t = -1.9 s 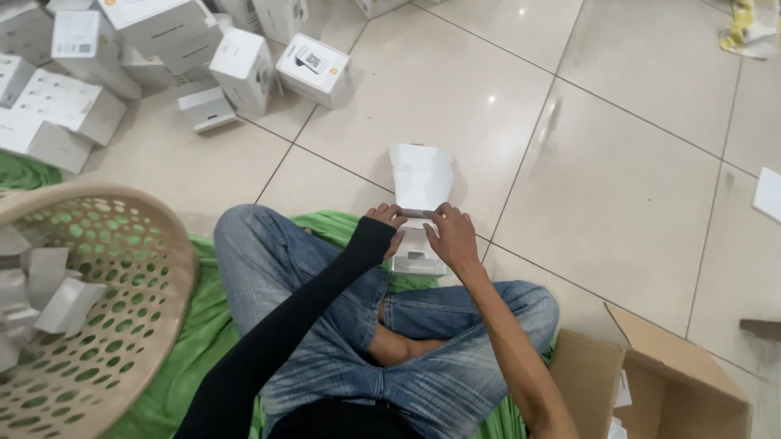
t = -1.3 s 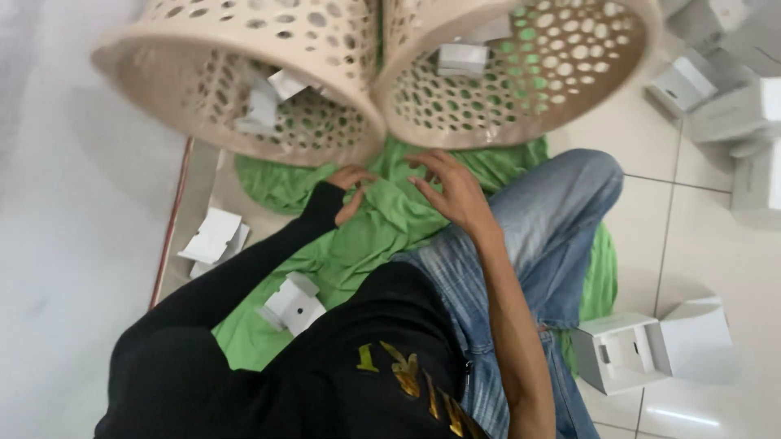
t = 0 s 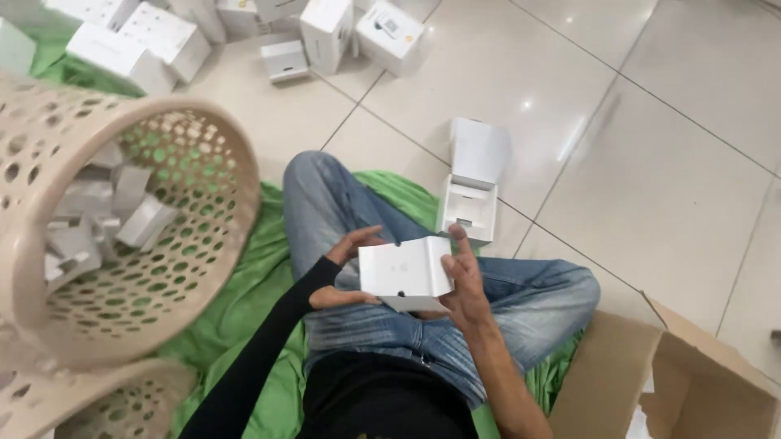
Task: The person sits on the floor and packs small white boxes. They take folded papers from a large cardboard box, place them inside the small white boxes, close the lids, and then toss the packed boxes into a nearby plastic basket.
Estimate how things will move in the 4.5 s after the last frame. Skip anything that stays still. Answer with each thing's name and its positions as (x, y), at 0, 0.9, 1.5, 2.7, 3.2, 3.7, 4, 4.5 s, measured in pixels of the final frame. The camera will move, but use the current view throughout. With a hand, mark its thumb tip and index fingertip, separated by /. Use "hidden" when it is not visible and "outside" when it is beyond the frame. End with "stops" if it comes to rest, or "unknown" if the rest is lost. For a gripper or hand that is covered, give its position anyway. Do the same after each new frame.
small white product box: (470, 210) (470, 210) (470, 210) (470, 210) (478, 189) (490, 182) (493, 181) (492, 173)
white cardboard tray insert: (405, 273) (508, 163) (493, 175) (489, 173) (488, 180) (488, 180) hidden hidden
left hand: (374, 301)/(376, 228) (468, 176)/(480, 140) (457, 190)/(467, 155) (463, 183)/(467, 161) (472, 140)/(474, 119) (471, 172)/(477, 135) (454, 178)/(471, 136) (473, 183)/(468, 155)
right hand: (445, 258)/(446, 228) (516, 199)/(525, 160) (501, 208)/(505, 172) (495, 197)/(502, 176) (523, 151)/(536, 132) (514, 179)/(520, 152) (519, 206)/(531, 171) (511, 193)/(526, 175)

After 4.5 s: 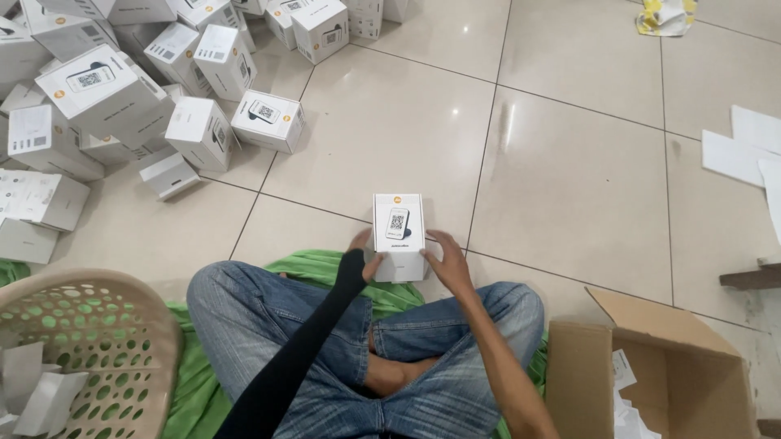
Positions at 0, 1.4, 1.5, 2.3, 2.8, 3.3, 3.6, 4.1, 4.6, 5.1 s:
small white product box: (399, 235) (407, 183) (406, 183) (413, 222) (439, 72) hidden hidden hidden hidden hidden
small white product box: (200, 133) (200, 133) (200, 133) (200, 133) (200, 133) (200, 133) (200, 133) (186, 142) (385, 259) (397, 259)
left hand: (384, 252)/(369, 225) (382, 183)/(384, 154) (380, 184)/(384, 152) (382, 249)/(385, 224) (423, 238)/(427, 190) (275, 205)/(239, 165) (216, 161)/(160, 133) (195, 184)/(185, 173) (363, 247)/(355, 238) (398, 280)/(399, 284)
right hand: (422, 252)/(429, 229) (425, 190)/(421, 160) (427, 190)/(423, 161) (421, 261)/(432, 254) (408, 256)/(424, 216) (338, 235)/(337, 205) (239, 185)/(232, 153) (290, 194)/(291, 187) (416, 268)/(427, 266) (419, 254)/(431, 240)

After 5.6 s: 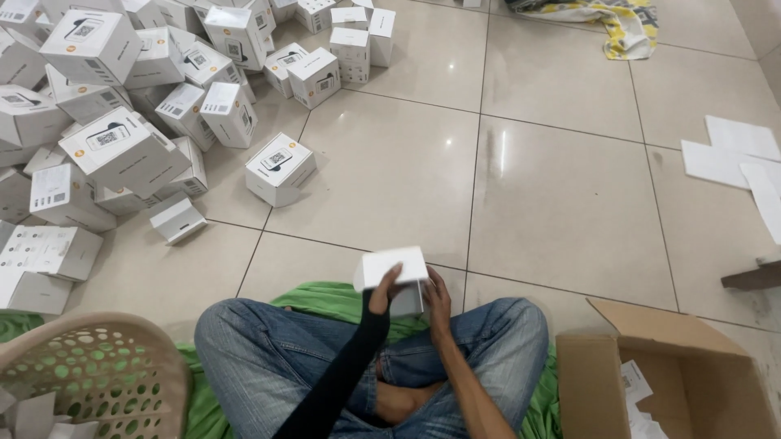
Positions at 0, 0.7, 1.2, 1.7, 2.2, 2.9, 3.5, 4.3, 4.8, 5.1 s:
bunch of folded paper leaflets: hidden hidden (651, 398) (629, 376) (679, 420) (683, 421) (669, 414) (662, 411) (599, 403) (538, 374)
left hand: (396, 270)/(400, 266) (523, 327)/(529, 284) (632, 394)/(679, 374) (593, 382)/(629, 353) (691, 418)/(681, 410) (700, 418)/(691, 409) (674, 404)/(669, 400) (665, 398)/(667, 404) (606, 395)/(611, 391) (540, 370)/(544, 352)
right hand: (428, 283)/(429, 268) (643, 410)/(657, 394) (630, 402)/(688, 398) (625, 393)/(681, 389) outside outside outside outside outside outside

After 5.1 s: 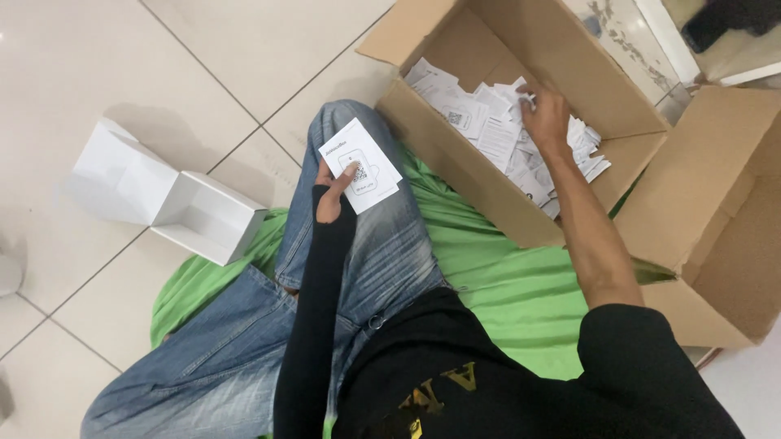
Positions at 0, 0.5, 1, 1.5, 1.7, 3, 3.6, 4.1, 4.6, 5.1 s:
bunch of folded paper leaflets: (361, 166) (242, 220) (196, 237) (179, 273) (179, 273) (179, 273) hidden hidden hidden hidden
folded white cardboard insert: hidden hidden hidden hidden hidden (268, 296) (208, 210) (211, 201) (211, 185) (211, 185)
left hand: (352, 167)/(346, 146) (222, 223)/(213, 207) (188, 232)/(168, 226) outside outside (173, 407)/(155, 392) (125, 269)/(101, 262) (141, 262)/(123, 246) outside outside
right hand: (517, 100)/(516, 89) (245, 203)/(226, 185) (198, 262)/(172, 248) outside outside (193, 355)/(180, 349) (139, 242)/(117, 232) (148, 243)/(129, 239) outside outside

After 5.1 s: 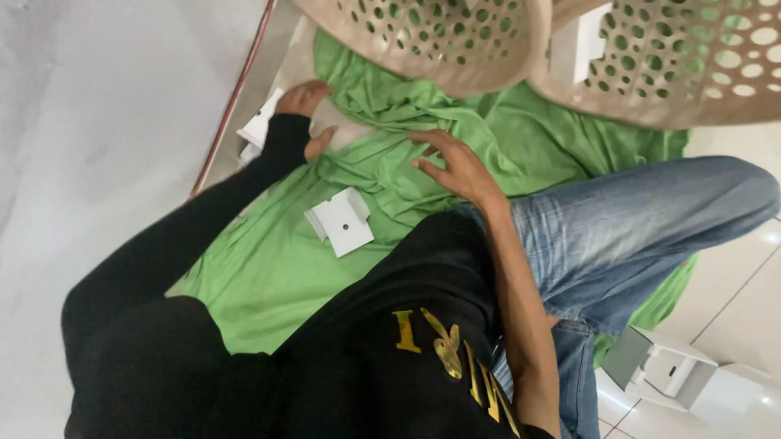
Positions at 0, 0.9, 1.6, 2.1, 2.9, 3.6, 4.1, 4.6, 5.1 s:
small white product box: (657, 368) (657, 368) (657, 368) (657, 368) (694, 406) (705, 422) (688, 396) (698, 398) (684, 394)
white cardboard tray insert: (260, 123) (537, 179) (620, 382) (700, 418) (670, 388) (670, 388) hidden hidden hidden
left hand: (332, 134)/(327, 84) (537, 137)/(538, 140) (680, 399)/(728, 408) (740, 429)/outside outside (730, 409)/outside (725, 405)/(748, 389) (671, 375)/(702, 367) (680, 382)/(708, 373)
right hand: (414, 163)/(410, 134) (550, 217)/(588, 204) outside outside outside outside outside (678, 431)/(692, 438) (665, 420)/(661, 420)

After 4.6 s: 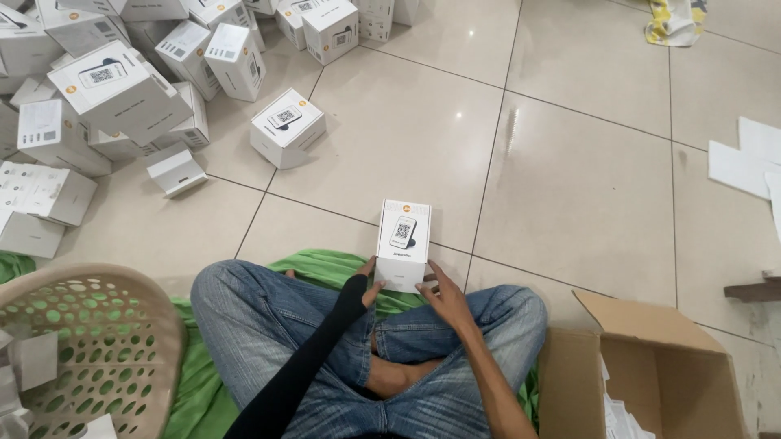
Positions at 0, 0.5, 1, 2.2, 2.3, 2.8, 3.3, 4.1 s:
small white product box: (288, 128) (288, 128) (288, 128) (288, 128) (288, 128) (288, 128) (315, 161) (386, 237)
left hand: (381, 280)/(371, 255) (382, 279)/(373, 253) (389, 254)/(379, 241) (399, 252)/(399, 204) (362, 251)/(356, 202) (238, 171)/(202, 145) (299, 169)/(283, 145) (364, 188)/(351, 155)
right hand: (418, 282)/(427, 260) (418, 282)/(427, 271) (425, 262)/(438, 247) (405, 269)/(412, 233) (389, 267)/(392, 233) (256, 196)/(248, 160) (308, 174)/(327, 156) (406, 271)/(414, 253)

